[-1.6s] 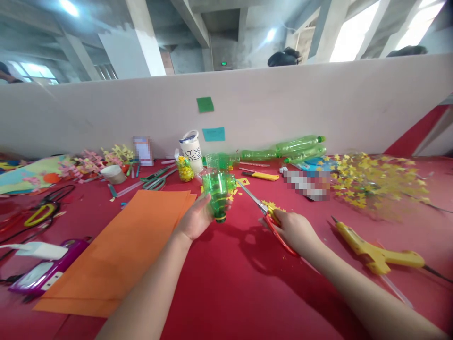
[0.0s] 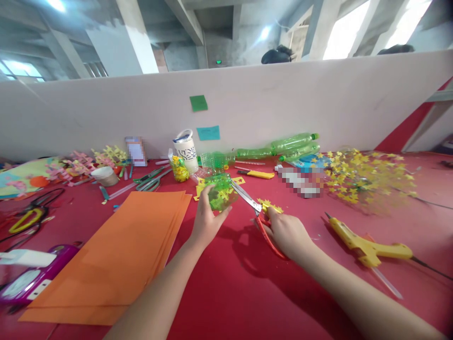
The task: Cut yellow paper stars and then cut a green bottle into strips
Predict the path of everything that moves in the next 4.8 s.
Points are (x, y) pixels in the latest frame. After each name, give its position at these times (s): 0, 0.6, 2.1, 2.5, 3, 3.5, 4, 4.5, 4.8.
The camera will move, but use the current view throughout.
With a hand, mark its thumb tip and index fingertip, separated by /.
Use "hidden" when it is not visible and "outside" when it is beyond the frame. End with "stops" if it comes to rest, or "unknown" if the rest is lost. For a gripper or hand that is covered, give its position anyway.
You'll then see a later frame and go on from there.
green plastic bottle top: (219, 192) (218, 192) (215, 199) (214, 198) (228, 210) (250, 201) (242, 199) (231, 190) (219, 186)
red-handled scissors: (259, 211) (259, 210) (265, 208) (267, 205) (286, 189) (296, 188) (287, 190) (291, 187) (293, 185)
left hand: (229, 206)/(215, 187) (227, 208)/(214, 187) (213, 202)/(223, 197) (211, 197)/(219, 191) (231, 211)/(230, 199) (254, 198)/(252, 190) (244, 193)/(243, 188) (231, 185)/(231, 182) (224, 192)/(216, 178)
right hand: (258, 220)/(269, 221) (259, 219)/(270, 219) (261, 214)/(272, 219) (262, 210)/(273, 219) (277, 190)/(278, 203) (284, 189)/(282, 199) (277, 194)/(281, 202) (281, 190)/(282, 200) (281, 189)/(280, 200)

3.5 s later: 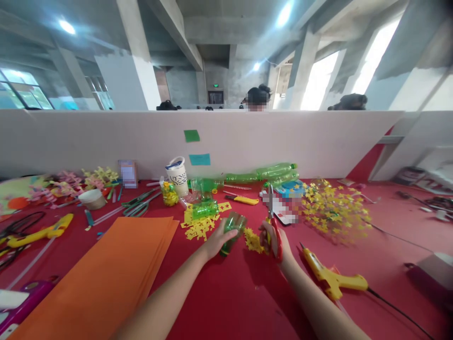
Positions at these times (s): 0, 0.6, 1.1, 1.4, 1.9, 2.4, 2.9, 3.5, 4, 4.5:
green plastic bottle top: (232, 232) (226, 230) (216, 220) (205, 217) (228, 232) (230, 235) (225, 240) (190, 215) (193, 216) (196, 218)
red-handled scissors: (273, 221) (265, 222) (269, 220) (269, 219) (246, 221) (250, 225) (242, 236) (227, 253) (222, 257) (223, 258)
left hand: (235, 230)/(235, 220) (227, 225)/(227, 217) (216, 216)/(217, 211) (209, 224)/(202, 209) (218, 241)/(225, 218) (222, 257)/(228, 221) (226, 239)/(229, 230) (180, 213)/(186, 208) (185, 214)/(192, 207) (189, 216)/(196, 209)
right hand: (262, 222)/(261, 230) (257, 226)/(261, 233) (259, 222)/(261, 231) (259, 222)/(259, 232) (239, 224)/(241, 240) (240, 229)/(243, 239) (233, 238)/(244, 247) (221, 265)/(233, 278) (218, 265)/(230, 287) (215, 266)/(229, 285)

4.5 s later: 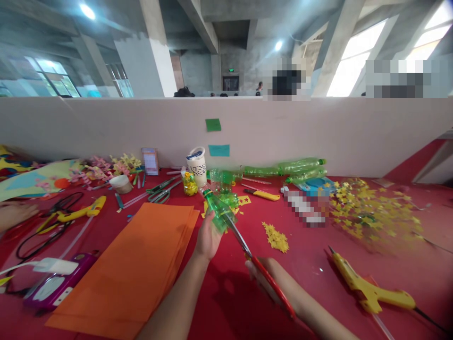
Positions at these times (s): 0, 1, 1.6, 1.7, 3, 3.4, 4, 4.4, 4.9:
green plastic bottle top: (220, 211) (223, 213) (229, 217) (229, 217) (237, 224) (233, 220) (210, 213) (218, 215) (219, 214)
red-handled scissors: (250, 255) (249, 254) (250, 250) (250, 250) (253, 244) (251, 246) (250, 260) stops
left hand: (214, 209)/(220, 202) (219, 212)/(224, 204) (224, 216)/(222, 203) (225, 218)/(224, 204) (233, 223)/(230, 208) (227, 219)/(224, 208) (200, 208)/(207, 206) (213, 210)/(216, 207) (217, 212)/(217, 208)
right hand: (243, 263)/(257, 283) (242, 260)/(257, 279) (244, 255)/(256, 278) (246, 251)/(254, 277) (246, 247)/(255, 272) (246, 251)/(249, 270) (250, 271)/(258, 290) (245, 272)/(255, 285) (246, 267)/(253, 283)

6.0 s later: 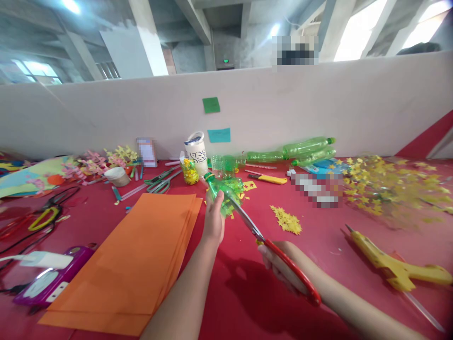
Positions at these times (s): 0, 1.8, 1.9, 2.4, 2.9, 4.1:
green plastic bottle top: (220, 194) (242, 204) (242, 204) (242, 203) (243, 204) (219, 197)
red-handled scissors: (260, 237) (265, 229) (266, 228) (267, 229) (267, 226) (268, 230)
left hand: (219, 193)/(215, 186) (239, 201)/(232, 190) (241, 202)/(235, 190) (240, 201)/(235, 190) (242, 202)/(237, 191) (208, 192)/(217, 188)
right hand: (255, 244)/(269, 268) (262, 231)/(266, 256) (261, 231)/(266, 256) (262, 232)/(271, 258) (264, 228)/(272, 255) (258, 250)/(276, 251)

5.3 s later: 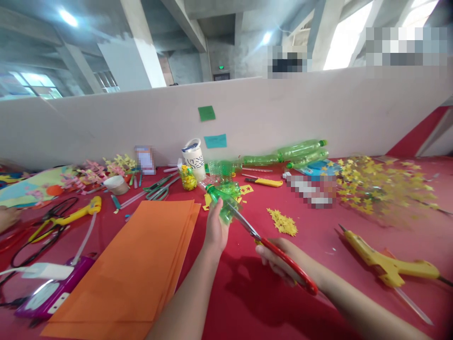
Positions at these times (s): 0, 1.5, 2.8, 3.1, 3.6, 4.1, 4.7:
green plastic bottle top: (222, 203) (227, 204) hidden (236, 207) (239, 208) (229, 204) (215, 201)
right hand: (255, 245)/(268, 266) (251, 244)/(266, 267) (257, 235)/(267, 259) (255, 238)/(268, 259) (255, 237)/(269, 257) (252, 243)/(268, 260) (255, 254)/(279, 260)

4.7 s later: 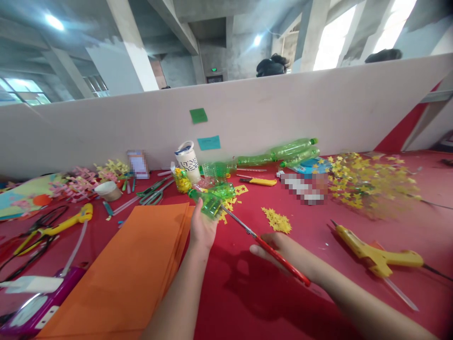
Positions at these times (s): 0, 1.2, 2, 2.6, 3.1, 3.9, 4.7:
green plastic bottle top: (209, 202) (217, 204) (216, 204) (215, 204) (219, 205) (222, 204) (224, 204)
left hand: (202, 198)/(208, 196) (216, 199)/(217, 197) (213, 201)/(214, 196) (215, 202)/(213, 197) (214, 201)/(216, 195) (221, 204)/(215, 194) (224, 204)/(218, 194)
right hand: (249, 253)/(273, 257) (249, 242)/(263, 261) (246, 247)/(264, 261) (247, 243)/(262, 263) (246, 244)/(260, 262) (246, 239)/(261, 259) (248, 238)/(262, 258)

